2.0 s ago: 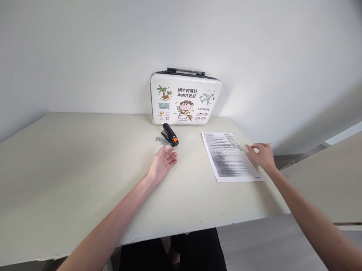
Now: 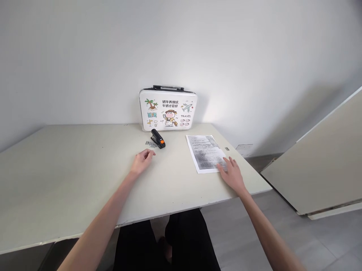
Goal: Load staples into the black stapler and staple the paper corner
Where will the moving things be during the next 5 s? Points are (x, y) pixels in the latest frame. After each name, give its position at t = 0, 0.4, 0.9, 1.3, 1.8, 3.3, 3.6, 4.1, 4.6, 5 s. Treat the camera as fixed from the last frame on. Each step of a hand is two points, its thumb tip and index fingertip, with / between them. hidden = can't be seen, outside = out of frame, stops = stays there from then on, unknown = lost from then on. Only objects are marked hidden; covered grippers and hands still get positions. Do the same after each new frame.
black stapler with orange button: (158, 139) (158, 139) (158, 139) (158, 139) (158, 139) (172, 147) (184, 156) (191, 170) stops
printed paper sheets: (208, 153) (208, 153) (203, 160) (181, 183) (154, 196) (150, 198) (150, 197) (136, 194) stops
left hand: (154, 153)/(154, 157) (154, 153)/(154, 157) (153, 156)/(154, 160) (157, 161)/(156, 161) (145, 172)/(142, 163) (136, 175)/(132, 165) (135, 174)/(132, 164) (128, 171)/(127, 162) (145, 153)/(149, 149) (150, 150)/(152, 151)
right hand: (219, 165)/(223, 159) (216, 166)/(220, 160) (216, 173)/(217, 167) (195, 198)/(196, 187) (177, 205)/(176, 194) (178, 154)/(177, 151) (191, 165)/(189, 161) (202, 179)/(199, 175) (203, 177)/(198, 163) (202, 167)/(197, 162)

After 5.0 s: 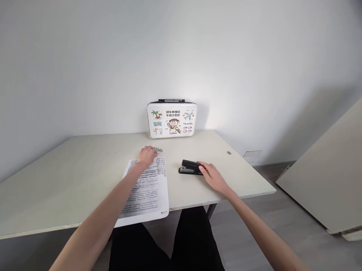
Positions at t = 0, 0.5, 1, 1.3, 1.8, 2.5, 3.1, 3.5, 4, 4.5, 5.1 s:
short strip of staples: hidden (164, 153) (174, 160) hidden hidden hidden hidden (147, 166) hidden hidden hidden
left hand: (156, 154)/(158, 155) (165, 151)/(162, 153) (176, 159)/(175, 163) (183, 172)/(181, 168) (175, 172)/(172, 171) (159, 171)/(160, 166) (158, 169)/(157, 166) (153, 170)/(155, 167) (150, 169)/(152, 167) (148, 168)/(150, 168) (144, 168)/(146, 168)
right hand: (202, 167)/(197, 164) (204, 164)/(199, 169) (205, 163)/(201, 171) (198, 168)/(198, 167) stops

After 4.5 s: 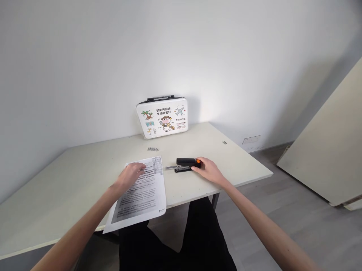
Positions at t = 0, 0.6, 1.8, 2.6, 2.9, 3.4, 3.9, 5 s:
black stapler with orange button: (188, 165) (187, 165) (188, 165) (188, 167) (189, 170) (188, 174) stops
left hand: (144, 171)/(147, 170) (140, 171)/(143, 171) (169, 168)/(170, 168) (168, 173)/(168, 173) (170, 185)/(169, 181) (180, 185)/(178, 181) (182, 183)/(179, 176) (153, 217)/(157, 194)
right hand: (193, 168)/(194, 163) (193, 167)/(194, 164) (193, 168)/(195, 164) (193, 168)/(194, 164) (193, 172)/(194, 166) (192, 176)/(193, 170) stops

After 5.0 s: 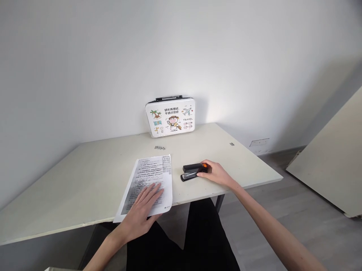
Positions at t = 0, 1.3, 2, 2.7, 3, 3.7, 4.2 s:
printed paper sheets: (148, 187) (164, 189) (166, 193) (170, 195) stops
left hand: (160, 210)/(165, 189) (184, 189)/(181, 169) (190, 180)/(187, 166) (192, 181)/(186, 167) stops
right hand: (199, 174)/(199, 167) (198, 173)/(200, 167) (199, 173)/(199, 167) (195, 158)/(193, 160) (178, 156)/(181, 164) (175, 162)/(179, 165) (177, 159)/(180, 166)

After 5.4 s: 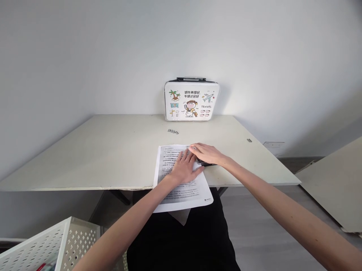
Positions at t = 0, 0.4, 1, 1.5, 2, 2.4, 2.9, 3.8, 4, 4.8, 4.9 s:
black stapler with orange button: (205, 163) (205, 162) (205, 163) (206, 164) (213, 157) (213, 156) (205, 159) (219, 155) (220, 154) (226, 152) (227, 150)
printed paper sheets: (180, 177) (181, 177) (180, 176) (179, 176) (178, 176) (178, 176) (172, 178) (176, 174) (178, 174) (182, 170) (186, 168)
left hand: (205, 167)/(199, 153) (205, 167)/(199, 152) (205, 168)/(199, 153) (205, 169)/(199, 153) (204, 168)/(199, 151) (203, 167)/(197, 151) (197, 167)/(192, 154) (194, 157)/(194, 149) (181, 159)/(182, 149) (168, 183)/(172, 162) (172, 180)/(176, 160)
right hand: (190, 147)/(189, 150) (190, 148)/(189, 151) (190, 149)/(189, 151) (190, 150)/(188, 150) (190, 151)/(186, 149) (187, 150)/(185, 146) (204, 151)/(199, 154) (221, 157)/(224, 156) (222, 157)/(225, 155) (227, 153)/(231, 154) (229, 151)/(233, 153)

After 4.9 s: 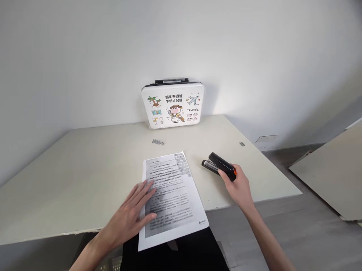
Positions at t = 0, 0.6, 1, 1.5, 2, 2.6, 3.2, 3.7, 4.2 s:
black stapler with orange button: (219, 166) (227, 173) (209, 160) (169, 155) stops
printed paper sheets: (171, 197) (219, 154) stops
left hand: (155, 215)/(159, 188) (212, 166)/(208, 153) (186, 154)/(190, 150) (147, 148)/(151, 151) (149, 149)/(152, 152) (140, 145)/(144, 148) (137, 145)/(143, 148) (136, 145)/(142, 148) (141, 144)/(147, 149)
right hand: (221, 170)/(225, 169) (229, 176)/(233, 171) (210, 162)/(214, 158) (170, 157)/(173, 153) (175, 151)/(173, 155) (177, 150)/(174, 154) (177, 151)/(174, 155) (177, 150)/(174, 155) (171, 160)/(172, 156)

